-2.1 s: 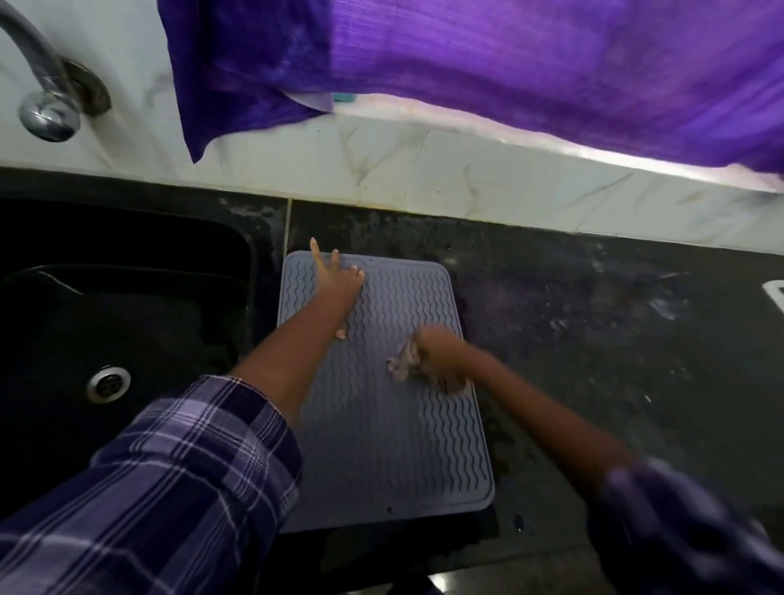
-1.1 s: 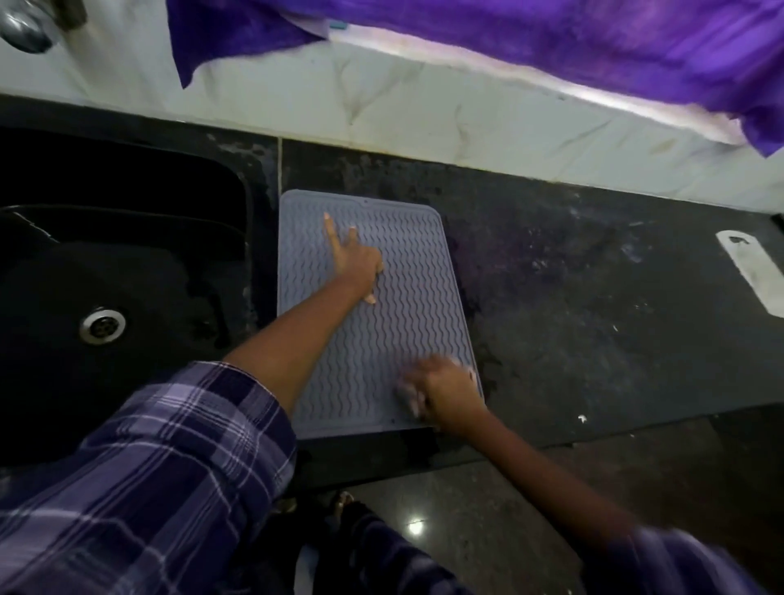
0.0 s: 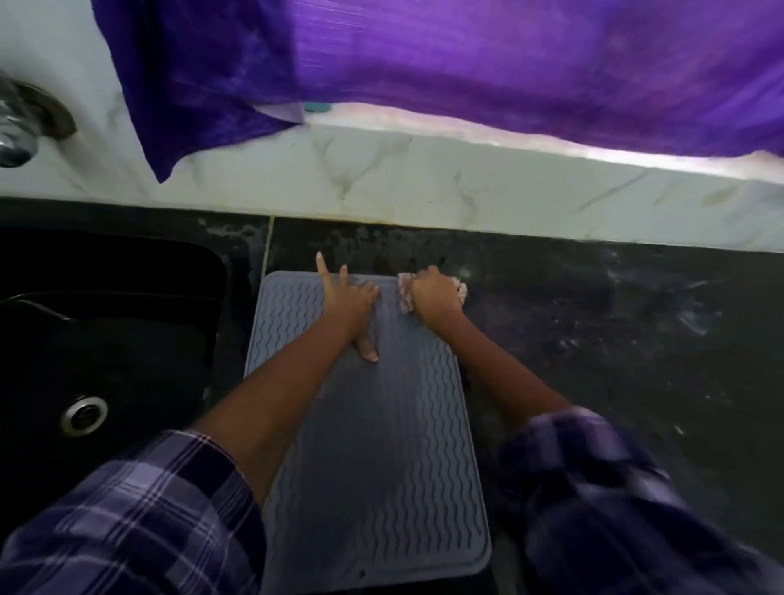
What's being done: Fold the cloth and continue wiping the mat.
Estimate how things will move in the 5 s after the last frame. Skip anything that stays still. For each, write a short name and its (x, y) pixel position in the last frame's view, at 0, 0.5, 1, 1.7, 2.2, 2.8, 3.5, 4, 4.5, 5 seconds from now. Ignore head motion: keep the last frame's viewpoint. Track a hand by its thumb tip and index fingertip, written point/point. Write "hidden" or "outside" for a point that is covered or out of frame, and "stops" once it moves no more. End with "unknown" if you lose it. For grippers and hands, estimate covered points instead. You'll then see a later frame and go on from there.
pink checked cloth: (423, 292) (415, 297) (442, 291) (430, 397) (436, 396) (448, 504) (468, 507) (506, 571) (509, 543) (460, 305)
left hand: (380, 361)/(372, 282) (371, 346)/(370, 281) (370, 356)/(372, 283) (376, 359)/(369, 282) (375, 416)/(373, 335) (363, 465)/(366, 370) (363, 468)/(365, 374) (358, 474)/(359, 386) (363, 460)/(374, 367) (350, 370)/(360, 294)
right hand: (422, 288)/(422, 284) (407, 293)/(407, 289) (436, 284)/(434, 276) (432, 407)/(432, 395) (415, 400)/(416, 383) (408, 517)/(435, 524) (428, 510)/(451, 503) (478, 592)/(486, 567) (457, 539)/(483, 536) (437, 295)/(435, 284)

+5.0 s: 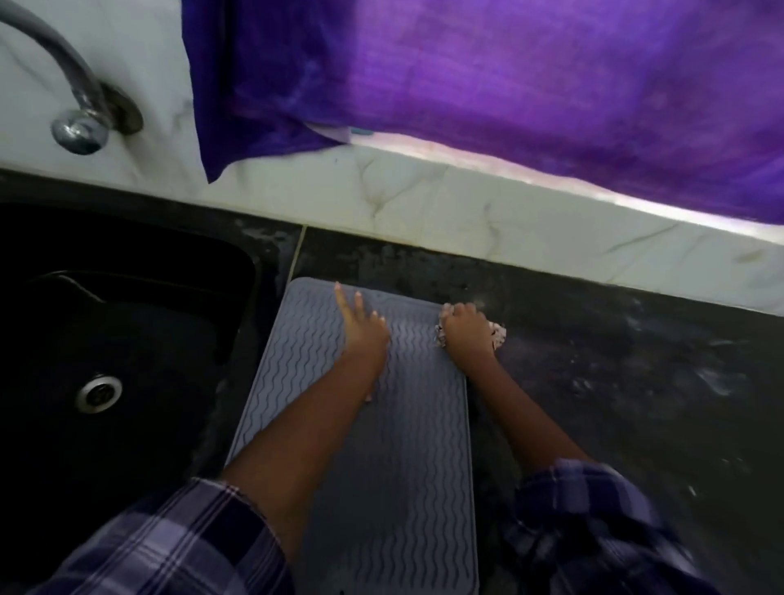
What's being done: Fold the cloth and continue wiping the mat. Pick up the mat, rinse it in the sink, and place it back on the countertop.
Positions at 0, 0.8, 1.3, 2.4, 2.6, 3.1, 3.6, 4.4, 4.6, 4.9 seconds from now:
grey silicone drying mat: (361, 432) (361, 432) (361, 432) (361, 432) (361, 432) (352, 427) (352, 421) outside outside outside
pink checked cloth: (475, 332) (494, 443) (473, 549) (310, 582) (545, 538) (582, 460) stops
left hand: (361, 382)/(379, 309) (363, 401)/(377, 312) (364, 397)/(377, 314) (320, 411)/(311, 339) (325, 392)/(303, 381) (302, 291)/(306, 271) (303, 276)/(305, 272) unknown
right hand: (455, 319)/(454, 309) (476, 416)/(486, 431) (464, 563)/(453, 502) outside/(279, 581) (471, 536)/(477, 522) (452, 319)/(455, 304) (446, 301)/(442, 298) unknown

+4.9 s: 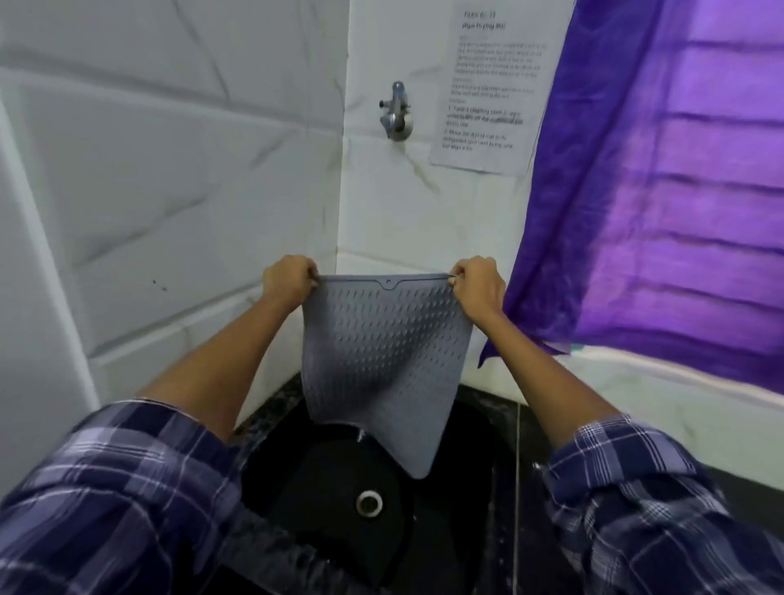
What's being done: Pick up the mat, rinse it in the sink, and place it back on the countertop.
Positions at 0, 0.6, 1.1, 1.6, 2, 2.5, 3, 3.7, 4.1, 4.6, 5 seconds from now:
grey silicone drying mat: (383, 362) (378, 390) (384, 396) (497, 353) (700, 445) (686, 570) (616, 575) (634, 585) stops
left hand: (311, 279)/(316, 275) (328, 307)/(327, 303) (314, 318)/(319, 316) (429, 260)/(430, 253) (574, 309)/(572, 298) (589, 367)/(585, 354) (517, 508)/(516, 501) outside outside outside (535, 559)/(523, 552)
right hand: (461, 281)/(451, 284) (462, 319)/(459, 321) (460, 329)/(454, 330) (617, 284)/(610, 279) outside outside (669, 530)/(659, 530) outside outside outside outside

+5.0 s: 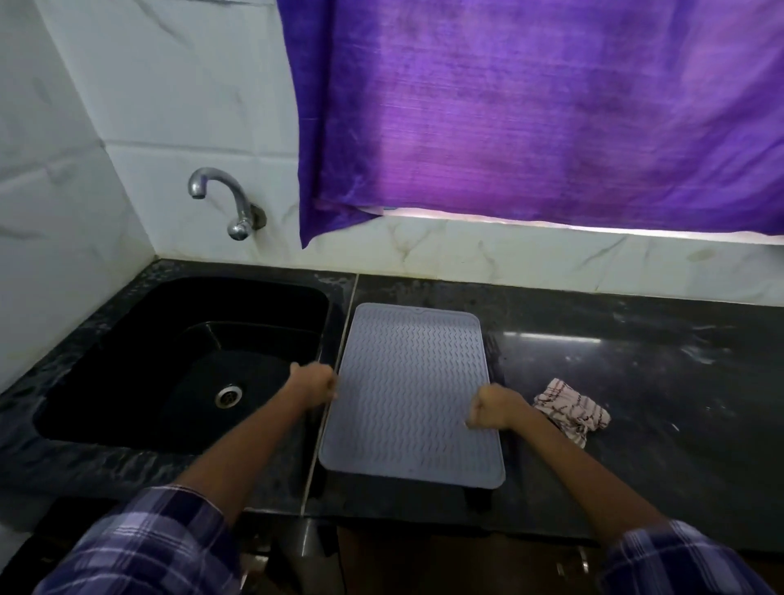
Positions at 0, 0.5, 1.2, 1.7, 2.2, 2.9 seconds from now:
left hand: (336, 391)/(331, 390) (364, 303)/(360, 300) (368, 301)/(364, 300) (361, 297)/(356, 295) stops
right hand: (469, 421)/(478, 421) (464, 313)/(468, 308) (463, 315)/(468, 313) (458, 299)/(462, 299) (459, 306)/(463, 305) (457, 306)/(461, 304)

